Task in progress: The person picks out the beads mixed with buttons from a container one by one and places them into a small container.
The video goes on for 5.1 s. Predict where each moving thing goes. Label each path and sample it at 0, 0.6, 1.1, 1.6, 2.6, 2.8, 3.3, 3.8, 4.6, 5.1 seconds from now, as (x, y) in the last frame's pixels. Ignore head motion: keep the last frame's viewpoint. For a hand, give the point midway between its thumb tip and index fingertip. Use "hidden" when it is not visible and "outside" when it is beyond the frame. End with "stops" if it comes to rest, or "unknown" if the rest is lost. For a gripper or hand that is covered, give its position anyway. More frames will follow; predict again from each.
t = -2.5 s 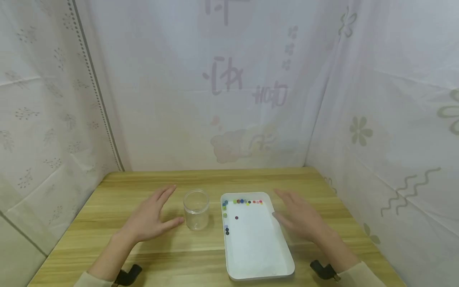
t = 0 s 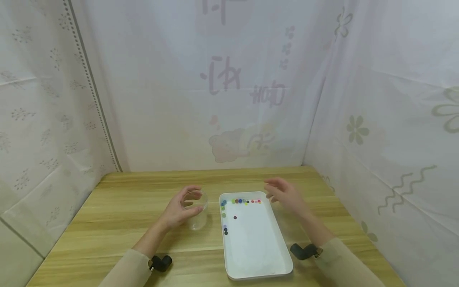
right hand: (274, 185) (259, 184) (250, 183) (242, 188) (234, 207) (234, 209) (233, 215) stops

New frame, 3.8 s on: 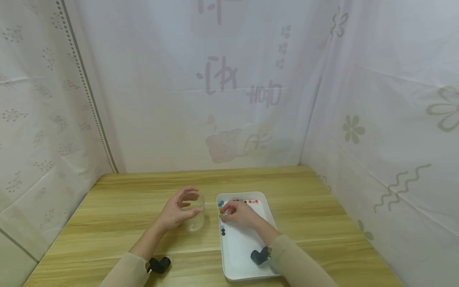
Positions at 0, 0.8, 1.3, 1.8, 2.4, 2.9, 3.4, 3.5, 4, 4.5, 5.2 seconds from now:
pale green bead: (221, 215) (220, 215) (221, 214) (223, 209) (224, 202) (225, 191) (224, 184) (223, 181) (212, 180) (201, 181) (192, 187)
right hand: (229, 218) (230, 217) (230, 216) (230, 211) (230, 204) (233, 194) (231, 185) (230, 183) (219, 182) (207, 183) (199, 189)

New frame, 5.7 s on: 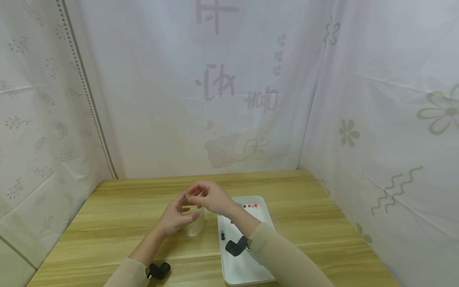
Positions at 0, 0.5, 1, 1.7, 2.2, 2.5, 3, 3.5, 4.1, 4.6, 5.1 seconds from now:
right hand: (194, 198) (194, 198) (214, 186) (232, 188) (236, 189) (234, 190) (230, 197) (229, 208) (229, 214) stops

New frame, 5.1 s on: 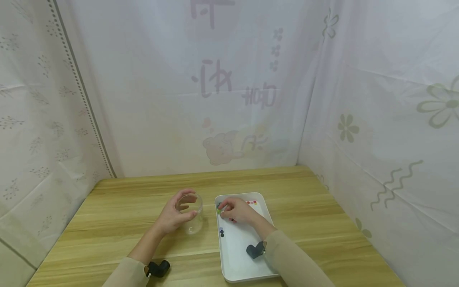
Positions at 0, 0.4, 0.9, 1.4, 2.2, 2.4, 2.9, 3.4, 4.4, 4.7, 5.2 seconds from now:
yellow-green bead: (219, 211) (219, 212) (219, 212) (220, 211) (221, 204) (221, 201) (222, 193) (223, 188) (206, 188) (202, 189) (193, 192)
right hand: (228, 214) (227, 215) (227, 215) (227, 214) (228, 206) (229, 203) (230, 195) (230, 190) (212, 190) (209, 191) (200, 194)

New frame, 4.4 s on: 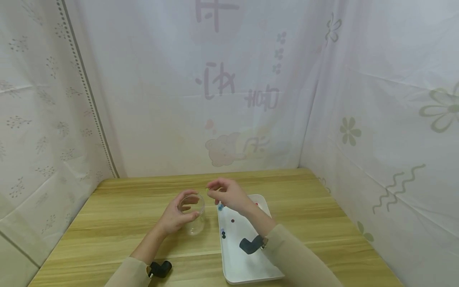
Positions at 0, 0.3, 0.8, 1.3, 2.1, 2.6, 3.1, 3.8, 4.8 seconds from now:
yellow-green bead: (209, 189) (204, 190) (196, 193) (193, 194) (190, 196) (190, 197) hidden hidden hidden
right hand: (214, 191) (211, 191) (203, 195) (200, 196) (197, 198) (197, 201) (201, 194) (231, 184) (235, 193)

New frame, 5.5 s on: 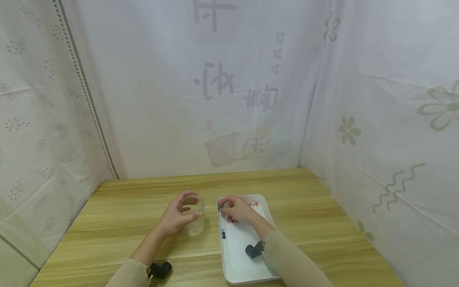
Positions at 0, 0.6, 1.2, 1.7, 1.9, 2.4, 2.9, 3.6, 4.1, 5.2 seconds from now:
blue bead: (222, 206) (222, 206) (221, 209) (220, 210) (220, 210) (221, 209) (221, 204) (222, 196) (224, 192) (220, 181)
right hand: (227, 209) (228, 212) (229, 214) (229, 215) (229, 214) (229, 212) (228, 207) (230, 198) (230, 194) (227, 182)

